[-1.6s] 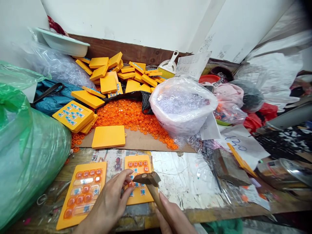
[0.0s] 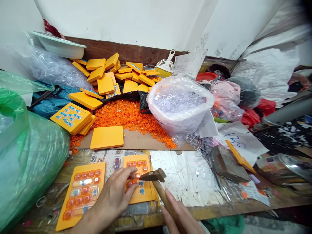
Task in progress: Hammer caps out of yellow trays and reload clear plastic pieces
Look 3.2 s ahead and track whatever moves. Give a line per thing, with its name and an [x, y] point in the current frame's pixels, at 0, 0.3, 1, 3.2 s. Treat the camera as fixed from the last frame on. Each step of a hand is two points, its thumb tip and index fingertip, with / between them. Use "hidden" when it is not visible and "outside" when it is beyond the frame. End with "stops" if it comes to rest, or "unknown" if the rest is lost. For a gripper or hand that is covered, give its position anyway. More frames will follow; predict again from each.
left hand: [133, 184]/[136, 172] [134, 185]/[135, 173] [142, 163]/[143, 154] [155, 137]/[160, 141]

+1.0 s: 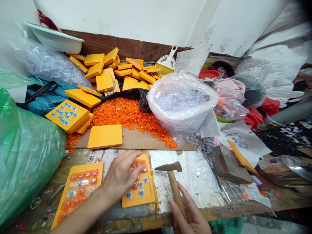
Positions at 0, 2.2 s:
left hand: [141, 163]/[143, 154] [155, 137]/[160, 140]

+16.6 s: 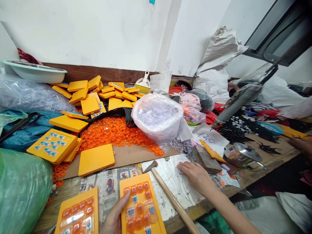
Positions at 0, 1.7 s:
left hand: [132, 191]/[140, 188] [126, 187]/[129, 183]
right hand: [187, 169]/[178, 168] [186, 160]/[184, 160]

